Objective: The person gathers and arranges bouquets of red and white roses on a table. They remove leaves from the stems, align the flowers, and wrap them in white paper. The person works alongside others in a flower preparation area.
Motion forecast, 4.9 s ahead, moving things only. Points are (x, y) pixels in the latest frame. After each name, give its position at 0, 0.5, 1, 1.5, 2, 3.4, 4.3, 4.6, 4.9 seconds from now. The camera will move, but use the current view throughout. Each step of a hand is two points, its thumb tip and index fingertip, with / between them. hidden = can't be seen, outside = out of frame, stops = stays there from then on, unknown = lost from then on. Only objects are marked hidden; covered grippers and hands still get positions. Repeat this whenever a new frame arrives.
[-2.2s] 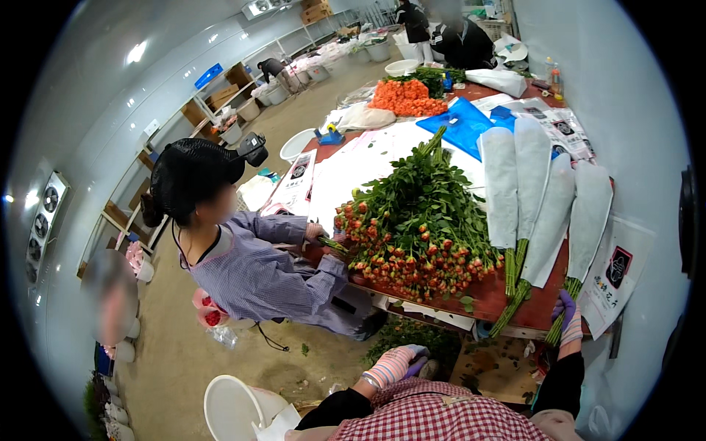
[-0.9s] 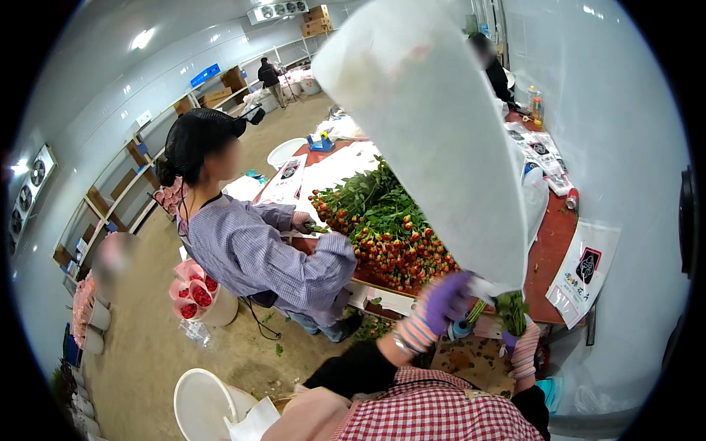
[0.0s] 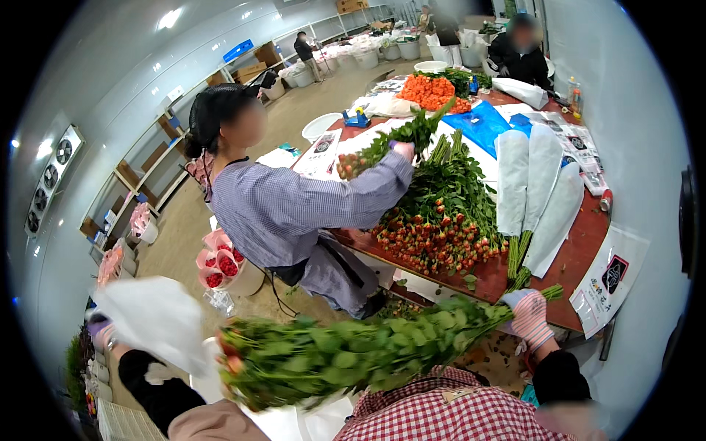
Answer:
bunch of orange-red roses: (364, 347) (383, 299) (449, 157) (550, 243) (529, 253) (508, 256) (525, 263) (527, 258) (541, 262)
white paper bouquet sleeve: (154, 318) (215, 403) hidden hidden hidden hidden hidden hidden hidden
left hand: (101, 283)/(107, 291) (220, 439)/outside (304, 395)/(299, 396) (442, 330)/(437, 327) (500, 286)/(495, 270) (497, 317)/(496, 319) (468, 333)/(475, 331) (490, 312)/(493, 308) (456, 331)/(460, 330)
right hand: (508, 317)/(513, 303) (536, 304)/(544, 295) (511, 322)/(520, 312) (532, 318)/(522, 313) (493, 351)/(487, 344) (470, 370)/(480, 362) (476, 363)/(483, 361) (481, 360)/(494, 351) (499, 361)/(499, 353)

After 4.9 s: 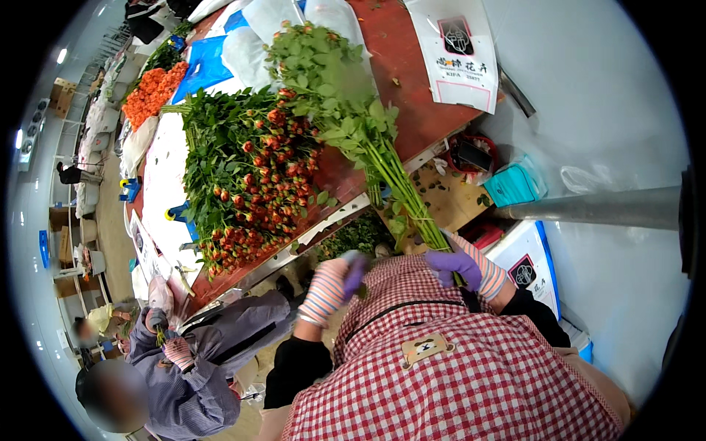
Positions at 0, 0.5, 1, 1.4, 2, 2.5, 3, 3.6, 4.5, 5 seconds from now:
bunch of orange-red roses: (353, 121) (355, 135) (332, 133) (301, 127) (312, 136) (326, 121) (299, 115) (330, 118) (165, 325) (140, 193)
left hand: (361, 269)/(364, 260) (395, 216)/(386, 218) (324, 305)/(313, 303) (354, 327)/(353, 332) (326, 241)/(321, 232) (408, 257)/(408, 248) (343, 155)/(343, 150) (319, 281)/(304, 266) (182, 267)/(175, 255) (201, 228)/(199, 225)
right hand: (429, 257)/(421, 242) (429, 250)/(420, 226) (423, 216)/(410, 217) (405, 229)/(399, 235) (400, 261)/(398, 251) (406, 254)/(409, 232) (413, 273)/(409, 263) (428, 228)/(427, 221) (465, 81)/(458, 54) (445, 166)/(444, 146)

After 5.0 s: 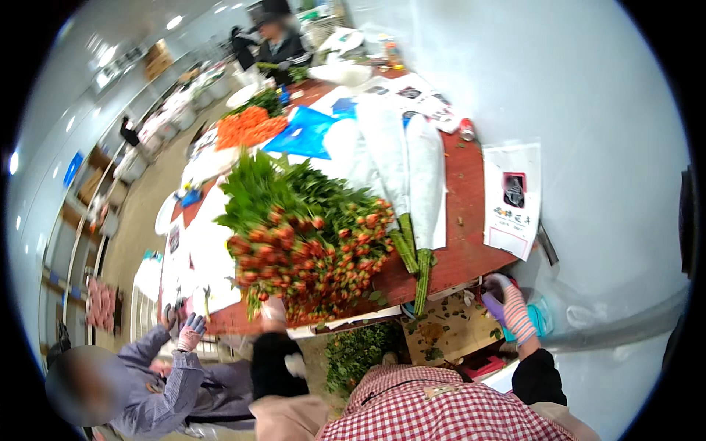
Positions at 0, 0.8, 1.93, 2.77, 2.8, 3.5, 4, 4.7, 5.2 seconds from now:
bunch of orange-red roses: (274, 220) (328, 221) (328, 221) (328, 221) (328, 221) (328, 221) hidden hidden hidden
bunch of orange-red roses: (426, 198) (446, 188) (387, 272) (373, 322) (379, 323) (351, 364) (325, 229) (327, 261) (355, 247)
white paper bouquet sleeve: (426, 182) (446, 167) (362, 278) (227, 309) (229, 302) (111, 416) outside outside outside
left hand: (275, 270)/(273, 267) (342, 342)/(343, 337) (443, 308)/(438, 314) (170, 330)/(175, 343) (161, 331)/(165, 344) unknown
right hand: (487, 296)/(490, 281) (445, 258)/(444, 263) (488, 288)/(489, 277) (499, 306)/(504, 292) (502, 308)/(509, 294) (492, 302)/(496, 292) (404, 301)/(411, 306) (418, 354)/(421, 354) (427, 360)/(430, 363)

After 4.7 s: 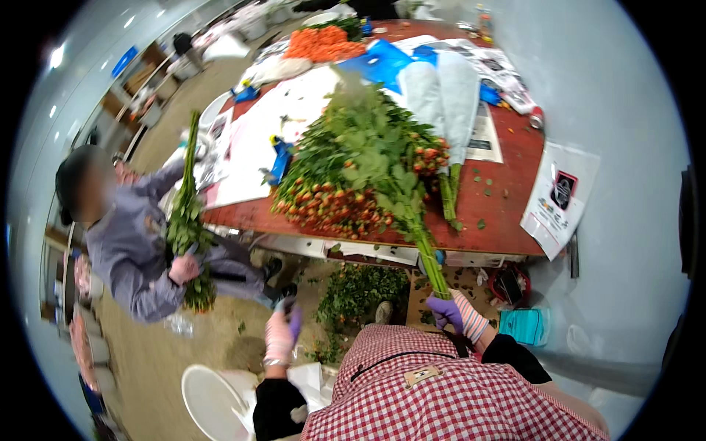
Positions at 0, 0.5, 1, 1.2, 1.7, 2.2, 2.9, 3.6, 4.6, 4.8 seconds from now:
bunch of orange-red roses: (381, 165) (409, 159) (404, 167) (413, 168) (410, 158) (411, 153) (392, 119) (397, 171) (404, 175) (404, 172)
left hand: (297, 309)/(292, 302) (429, 255)/(431, 248) (420, 228)/(406, 215) (431, 264)/(434, 262) (409, 202)/(422, 208) (360, 285)/(353, 277) (427, 245)/(427, 232) (398, 214)/(388, 210) (413, 311)/(421, 312) (395, 255)/(398, 261)
right hand: (429, 301)/(431, 302) (440, 306)/(440, 312) (436, 303)/(438, 310) (447, 301)/(445, 309) (444, 298)/(444, 307) (465, 281)/(456, 282) (454, 312)/(451, 299) (426, 305)/(425, 298) (429, 304)/(426, 298) (424, 306)/(428, 297)

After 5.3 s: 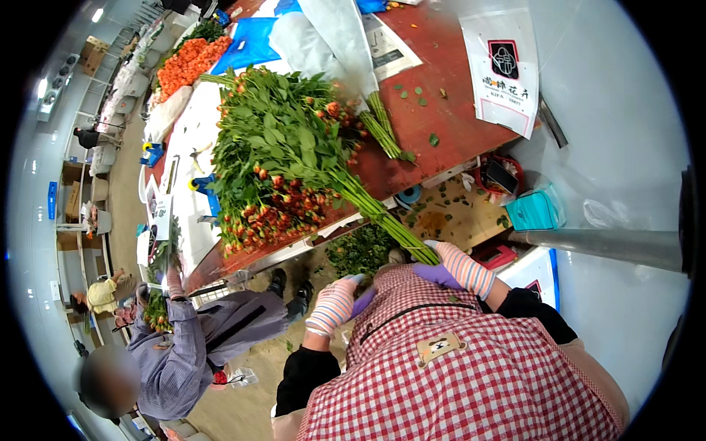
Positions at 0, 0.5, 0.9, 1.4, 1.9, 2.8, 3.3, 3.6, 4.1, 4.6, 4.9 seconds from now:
bunch of orange-red roses: (303, 149) (310, 152) (289, 139) (246, 151) (252, 146) (278, 158) (273, 150) (271, 150) (281, 159) (282, 164) (272, 171)
left hand: (364, 289)/(362, 277) (387, 270)/(393, 259) (331, 197)/(334, 187) (311, 217)/(302, 204) (348, 305)/(334, 287) (348, 237)/(329, 220) (382, 288)/(384, 271) (332, 191)/(324, 185) (387, 277)/(388, 262) (386, 274)/(382, 254) (350, 202)/(350, 196)
right hand: (412, 269)/(418, 247) (422, 254)/(427, 241) (441, 278)/(435, 264) (459, 291)/(446, 282) (450, 245)/(434, 257) (445, 250)/(427, 265) (448, 246)/(432, 261) (448, 248)/(430, 263) (448, 257)/(432, 269) (447, 256)/(431, 269) (442, 259)/(425, 274)

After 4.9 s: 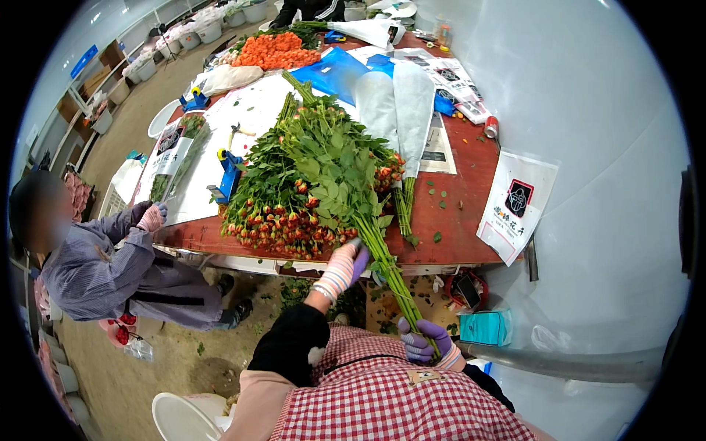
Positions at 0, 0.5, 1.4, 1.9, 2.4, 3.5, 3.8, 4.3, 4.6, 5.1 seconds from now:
bunch of orange-red roses: (345, 190) (334, 194) (276, 165) (295, 161) stops
bunch of orange-red roses: (413, 130) (413, 130) (413, 130) (422, 125) (471, 153) (367, 82) (332, 148) (318, 295) (309, 244) (390, 117)
white paper bouquet sleeve: (414, 114) (414, 114) (414, 114) (421, 112) (465, 137) (345, 31) (278, 99) (132, 298) (66, 352) outside
rose bouquet in white sleeve: (376, 109) (376, 109) (376, 109) (376, 109) (430, 167) (455, 160) (455, 160) (455, 160) (455, 160) hidden
left hand: (365, 249)/(365, 246) (322, 277)/(316, 257) (363, 237)/(367, 228) (314, 302)/(314, 296) (330, 307)/(330, 301) (459, 259)/(461, 262) (344, 192)/(341, 214) unknown
right hand: (422, 321)/(406, 328) (410, 338)/(407, 333) (441, 288)/(444, 278) (395, 225)/(416, 214) (487, 263)/(494, 255) (453, 274)/(461, 266) (461, 265)/(467, 266) (483, 285)/(487, 275) (471, 273)/(481, 263) (419, 236)/(409, 228)

